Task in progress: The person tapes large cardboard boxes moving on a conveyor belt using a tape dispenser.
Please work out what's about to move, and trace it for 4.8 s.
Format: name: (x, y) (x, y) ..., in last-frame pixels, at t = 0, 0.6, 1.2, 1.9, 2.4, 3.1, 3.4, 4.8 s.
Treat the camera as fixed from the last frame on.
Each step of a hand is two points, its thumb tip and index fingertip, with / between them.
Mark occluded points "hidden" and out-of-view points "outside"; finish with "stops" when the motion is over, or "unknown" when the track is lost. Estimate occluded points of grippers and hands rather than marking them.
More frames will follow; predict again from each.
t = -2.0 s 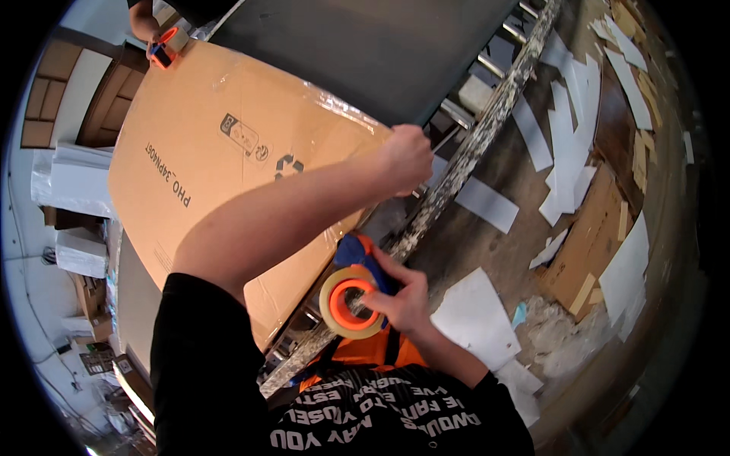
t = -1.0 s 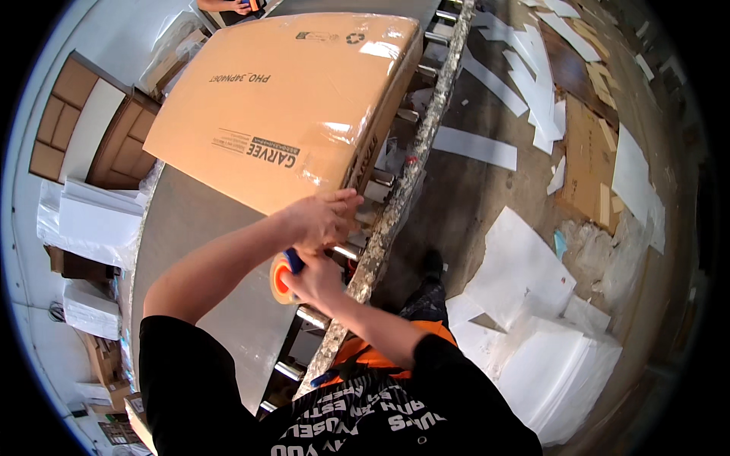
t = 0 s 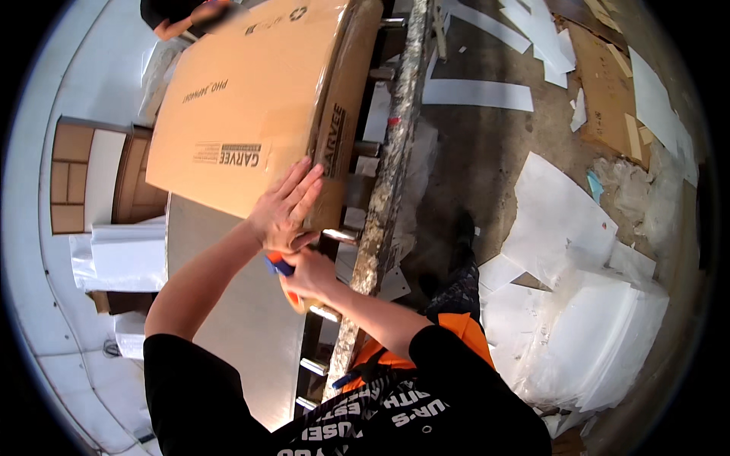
orange and blue tape dispenser: (290, 283) (317, 301) (446, 187) outside outside (412, 17) outside (433, 54)
large cardboard box: (268, 108) (258, 104) (267, 108) (255, 126) (264, 114) (264, 122) (254, 136) (250, 123)
left hand: (313, 236)/(323, 179) (319, 238)/(336, 203) (337, 247)/(336, 198) (339, 26)/(311, 30) (370, 41)/(309, 38) (367, 19)/(318, 18) (369, 42)/(311, 30) (386, 14)/(335, 23)
right hand: (290, 280)/(289, 267) (321, 295)/(318, 273) (458, 182)/(424, 156) outside (308, 6)/(307, 4) (414, 39)/(403, 37) outside (422, 37)/(403, 56)

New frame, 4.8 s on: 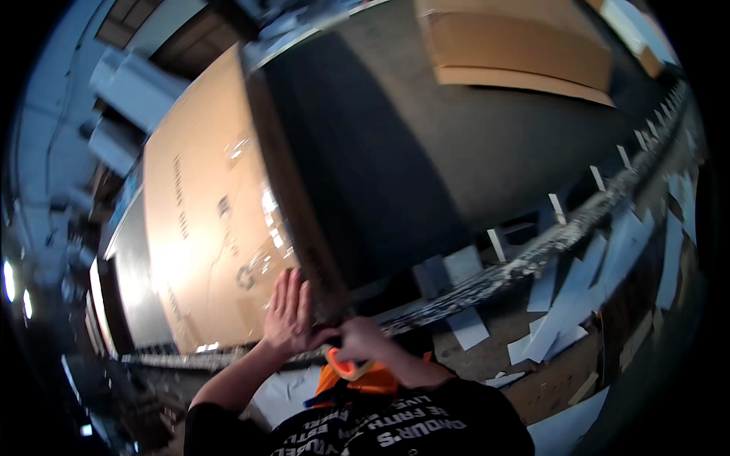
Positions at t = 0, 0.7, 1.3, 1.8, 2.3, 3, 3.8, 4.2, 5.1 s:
orange and blue tape dispenser: (343, 361) (512, 350) (603, 334) (638, 286) (651, 168) (641, 97) stops
large cardboard box: (222, 217) (218, 202) (217, 210) (229, 173) stops
large cardboard box: (513, 46) (513, 46) (513, 46) (513, 46) (513, 46) (513, 46) (515, 15) (543, 29) (558, 72)
left hand: (338, 333)/(304, 282) (337, 299)/(302, 252) (349, 292)/(295, 265) (482, 199)/(451, 177) (528, 115)/(511, 129) (434, 55)/(387, 67) (401, 6)/(363, 29) (446, 53)/(412, 79) (612, 165)/(608, 120)
right hand: (339, 362)/(327, 339) (514, 357)/(533, 333) (604, 340)/(617, 321) (642, 293)/(648, 278) (655, 172)/(656, 163) (612, 69)/(617, 59) (581, 41)/(575, 40) (611, 70)/(604, 67) (648, 164)/(647, 164)

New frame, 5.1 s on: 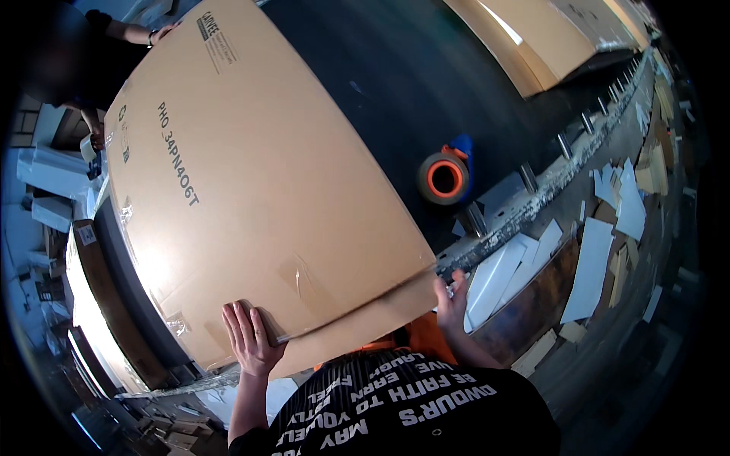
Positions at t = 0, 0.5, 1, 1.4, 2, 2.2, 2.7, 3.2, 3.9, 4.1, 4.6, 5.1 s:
orange and blue tape dispenser: (447, 172) (447, 172) (443, 165) (491, 230) (428, 265) (396, 269) (405, 354) (202, 344) (281, 361) (422, 333) (406, 356) (321, 341)
large cardboard box: (257, 188) (259, 194) (247, 188) (244, 200) (246, 193) (243, 195) (219, 207) (193, 223) (217, 226) (238, 209) (244, 206) (241, 179)
left hand: (288, 332)/(251, 308) (302, 340)/(267, 304) (340, 299)/(335, 257) (353, 280)/(347, 237) (367, 280)/(374, 220) (388, 267)/(414, 208) (267, 324)/(248, 289) (247, 337)/(205, 309) (241, 342)/(246, 333) (234, 345)/(242, 336) (232, 359)/(228, 341) (415, 250)/(411, 243)
right hand: (439, 282)/(452, 269) (414, 269)/(405, 268) (449, 171)/(465, 161) (506, 233)/(514, 176) (408, 294)/(413, 279) (392, 293)/(396, 277) (412, 348)/(418, 325) (198, 345)/(195, 321) (282, 359)/(279, 338) (440, 331)/(438, 295) (419, 353)/(408, 322) (331, 345)/(351, 311)

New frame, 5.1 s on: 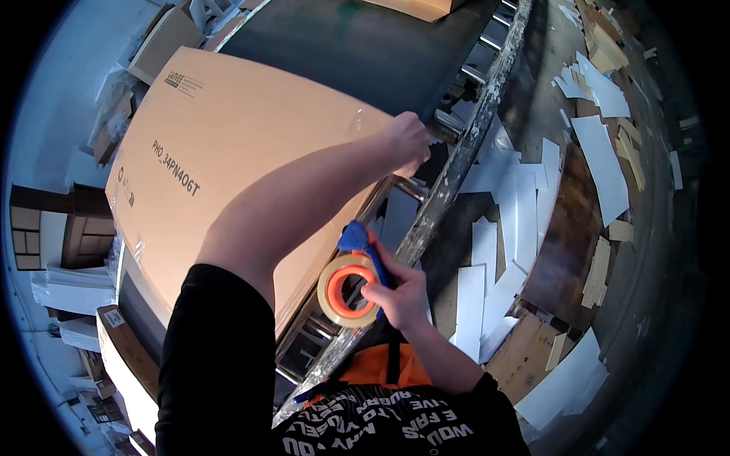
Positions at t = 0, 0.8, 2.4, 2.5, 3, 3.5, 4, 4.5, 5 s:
orange and blue tape dispenser: (351, 280) (239, 381) (224, 347) (229, 372) (469, 272) (414, 113) (417, 251) (450, 219) (472, 200)
large cardboard box: (234, 177) (220, 236) (237, 217) (231, 208) (247, 192) (242, 166) (244, 139) (240, 148) (230, 164)
left hand: (406, 165)/(401, 164) (268, 375)/(290, 372) (262, 373)/(267, 350) (262, 373)/(267, 348) (361, 309)/(367, 257) (416, 178)/(369, 109) (405, 180)/(383, 153) (407, 189)/(383, 160) (384, 177)/(361, 163)
right hand: (366, 286)/(373, 243) (239, 387)/(245, 366) (224, 353)/(225, 341) (232, 373)/(225, 358) (479, 283)/(474, 244) (432, 110)/(398, 102) (438, 245)/(415, 240) (446, 210)/(412, 212) (483, 213)/(456, 192)

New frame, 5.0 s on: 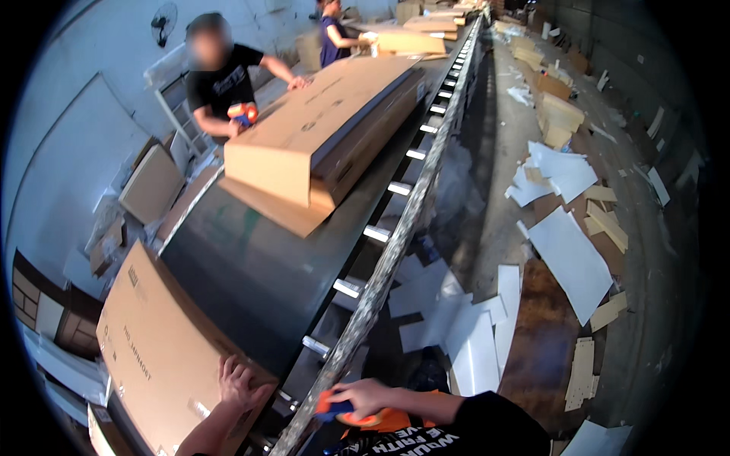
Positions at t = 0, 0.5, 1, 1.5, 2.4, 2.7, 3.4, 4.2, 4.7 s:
orange and blue tape dispenser: (344, 408) (491, 255) (491, 192) (459, 95) (471, 100) (466, 99) (416, 79) (460, 108) (374, 89)
large cardboard box: (171, 359) (167, 325) stops
large cardboard box: (325, 131) (325, 131) (336, 135) (347, 150) (349, 134) (350, 125) (347, 119) (343, 119) (338, 126)
left hand: (269, 390)/(252, 377) (356, 208)/(341, 159) (363, 160)/(348, 133) (346, 169)/(338, 142) (362, 159)/(336, 140) (403, 113)/(387, 91) (409, 109)/(403, 92) (380, 144)/(358, 120) (386, 141)/(368, 122)
right hand: (352, 419)/(330, 401) (494, 268)/(493, 243) (492, 198)/(489, 181) (466, 95)/(461, 84) (477, 96)/(468, 92) (473, 97)/(465, 92) (413, 75)/(407, 76) (456, 106)/(447, 100) (374, 87)/(370, 86)

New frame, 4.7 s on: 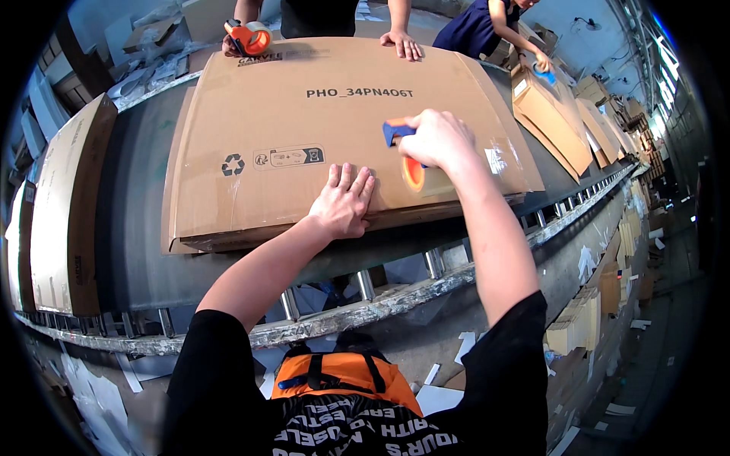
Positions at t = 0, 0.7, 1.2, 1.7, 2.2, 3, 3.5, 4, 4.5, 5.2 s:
orange and blue tape dispenser: (411, 155) (369, 273) (259, 218) (257, 277) (288, 280) (316, 229) (435, 205) (536, 204) (524, 284) (298, 205)
large cardboard box: (348, 137) (325, 130) (291, 142) (289, 141) (297, 154) (304, 140) (395, 143) (432, 142) (367, 152) (313, 128)
left hand: (360, 224)/(368, 179) (308, 235)/(316, 181) (241, 234)/(229, 178) (262, 237)/(256, 190) (262, 262)/(271, 264) (180, 233)/(174, 244) (231, 213)/(226, 197) (496, 200)/(493, 168) (274, 243)/(242, 181) (222, 73)/(206, 61)
right hand: (410, 155)/(416, 140) (365, 276)/(371, 258) (236, 205)/(255, 182) (269, 299)/(265, 277) (329, 292)/(285, 282) (350, 251)/(321, 228) (435, 236)/(427, 224) (523, 214)/(517, 202) (532, 287)/(514, 274) (305, 220)/(315, 180)

